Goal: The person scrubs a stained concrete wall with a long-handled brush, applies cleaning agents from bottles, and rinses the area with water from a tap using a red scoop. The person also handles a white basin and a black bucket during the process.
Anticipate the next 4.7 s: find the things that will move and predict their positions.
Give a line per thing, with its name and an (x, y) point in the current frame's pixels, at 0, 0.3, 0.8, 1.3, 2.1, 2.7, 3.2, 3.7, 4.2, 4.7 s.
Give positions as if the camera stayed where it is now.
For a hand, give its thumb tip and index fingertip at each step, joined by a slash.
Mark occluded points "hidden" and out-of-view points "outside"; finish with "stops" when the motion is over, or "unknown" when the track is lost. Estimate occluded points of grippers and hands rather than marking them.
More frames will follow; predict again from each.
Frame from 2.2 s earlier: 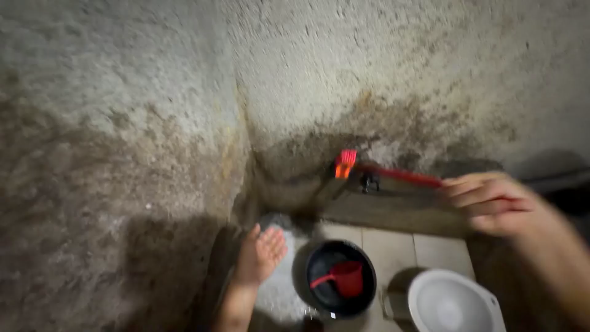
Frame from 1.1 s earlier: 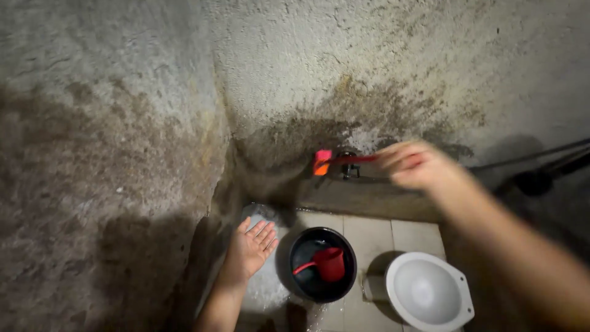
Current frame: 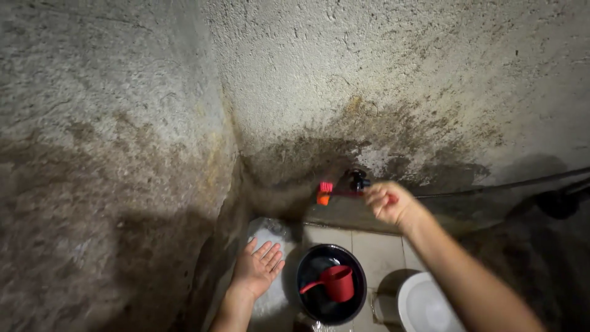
red long-handled scrub brush: (354, 194) (384, 174) (378, 176) (359, 214) (481, 226) (506, 169) (520, 138) (434, 215) (513, 211) (530, 200)
black hose with spray nozzle: (558, 183) (558, 183) (558, 183) (558, 183) (558, 183) (558, 183) (558, 183) (558, 183) (558, 183) outside
left hand: (253, 237)/(271, 239) (247, 232)/(266, 232) (245, 243)/(265, 243) (264, 247)/(281, 249) (311, 245)/(324, 249) (331, 241)/(343, 244) (329, 239)/(342, 242) (417, 201)/(430, 212) (489, 202)/(506, 210) (509, 198)/(523, 202)
right hand: (376, 187)/(371, 184) (413, 174)/(424, 174) (398, 170)/(408, 169) (382, 223)/(387, 224) (516, 250)/(513, 256) (525, 171)/(551, 172) (538, 126)/(558, 126) (463, 206)/(462, 220) (575, 210)/(550, 222) outside

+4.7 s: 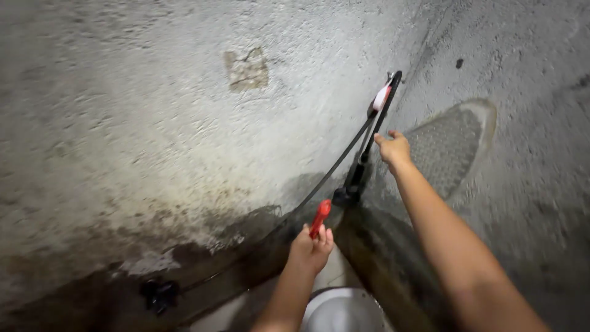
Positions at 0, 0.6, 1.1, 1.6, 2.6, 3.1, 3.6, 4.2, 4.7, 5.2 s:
red long-handled scrub brush: (319, 221) (298, 242) (196, 323) outside outside (253, 315) (249, 286) (267, 292) (241, 288) (208, 290)
black hose with spray nozzle: (369, 138) (387, 145) (268, 236) outside outside stops
left hand: (304, 228)/(314, 227) (285, 239)/(294, 239) (184, 323)/(192, 318) outside outside (258, 290)/(265, 304) (254, 266)/(264, 276) outside outside outside
right hand: (376, 135)/(385, 135) (396, 121)/(394, 126) (267, 214)/(269, 224) (146, 280)/(147, 291) outside (252, 314)/(262, 331) (265, 284)/(252, 291) (270, 286)/(281, 288) (244, 272)/(255, 274) (220, 268)/(233, 268)

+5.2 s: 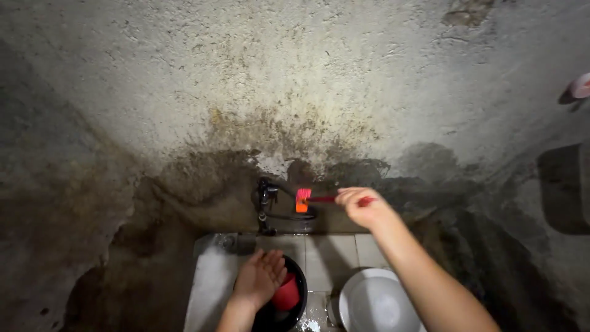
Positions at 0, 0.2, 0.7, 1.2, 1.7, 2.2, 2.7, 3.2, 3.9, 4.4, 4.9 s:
red long-handled scrub brush: (330, 199) (333, 195) (336, 204) (326, 193) (327, 177) (374, 179) (406, 180) (371, 192) (392, 182) (380, 219) (381, 250)
left hand: (260, 251)/(271, 252) (257, 236)/(268, 238) (244, 246)/(257, 245) (228, 255)/(240, 253) (237, 247)/(253, 243) (219, 264)/(232, 262) (228, 251)/(242, 249) (243, 255)/(256, 254) (246, 244)/(260, 243) (295, 209)/(308, 211) (283, 199)/(295, 202)
right hand: (344, 188)/(357, 192) (347, 183)/(356, 186) (345, 184)/(351, 187) (342, 171)/(353, 175) (352, 149)/(352, 152) (399, 165)/(405, 168) (410, 175)/(426, 178) (390, 177)/(398, 180) (413, 157)/(417, 162) (391, 219)/(395, 227) (386, 261)/(379, 268)

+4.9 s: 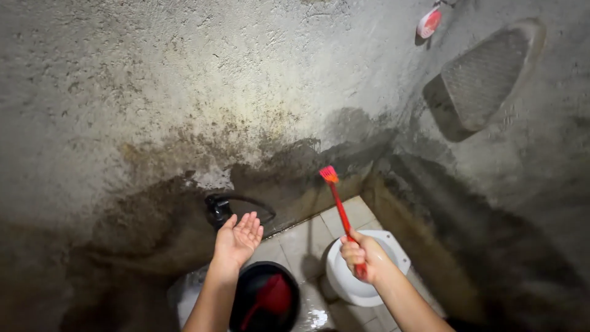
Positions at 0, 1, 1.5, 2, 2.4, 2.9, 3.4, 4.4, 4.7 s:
red long-handled scrub brush: (344, 219) (289, 199) (290, 212) (296, 214) (317, 203) (338, 208) (342, 205) (305, 223) (315, 246)
left hand: (235, 216)/(249, 213) (185, 220)/(196, 221) (186, 219)/(198, 221) (188, 242)/(202, 243) (205, 241)/(217, 242) (233, 237)/(245, 240) (245, 236)/(254, 238) (228, 262)/(236, 263) (221, 269)/(231, 268)
right hand: (352, 227)/(348, 237) (254, 226)/(252, 233) (265, 240)/(268, 244) (276, 232)/(280, 232) (300, 218)/(304, 219) (323, 240)/(328, 241) (332, 234)/(333, 233) (300, 239)/(302, 242) (313, 243)/(312, 245)

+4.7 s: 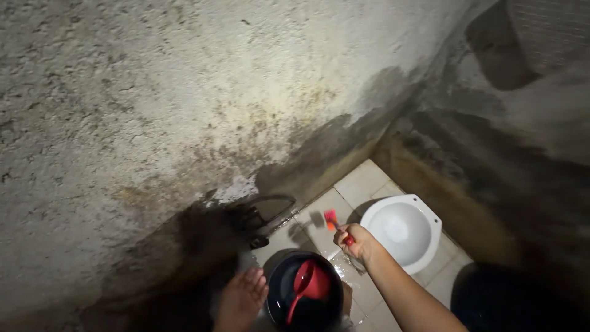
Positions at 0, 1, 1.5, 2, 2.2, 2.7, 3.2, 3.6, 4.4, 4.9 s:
red long-handled scrub brush: (339, 229) (286, 223) (294, 214) (300, 206) (293, 210) (301, 210) hidden hidden hidden hidden
left hand: (242, 272)/(252, 269) (292, 227)/(291, 221) (301, 218)/(299, 208) (297, 212)/(294, 206) (284, 204)/(283, 198) (306, 207)/(306, 204) (518, 292)/(507, 283) outside outside outside
right hand: (336, 226)/(336, 228) (293, 225)/(286, 227) (302, 212)/(295, 215) (295, 202)/(291, 207) (284, 203)/(282, 208) (356, 232)/(350, 237) outside/(516, 327) outside outside outside

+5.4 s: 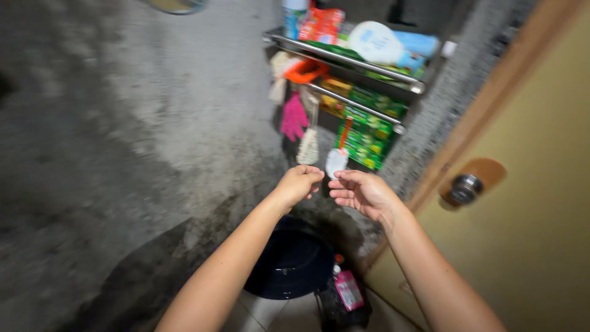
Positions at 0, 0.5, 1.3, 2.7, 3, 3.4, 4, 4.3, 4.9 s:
white cleaner bottle with blue-green label: (294, 16) (294, 16) (251, 9) outside outside outside outside outside outside
left hand: (319, 174)/(319, 175) (245, 85)/(249, 85) (189, 80)/(184, 75) unknown
right hand: (342, 173)/(335, 174) (268, 54)/(269, 51) (235, 22)/outside outside outside outside outside outside outside

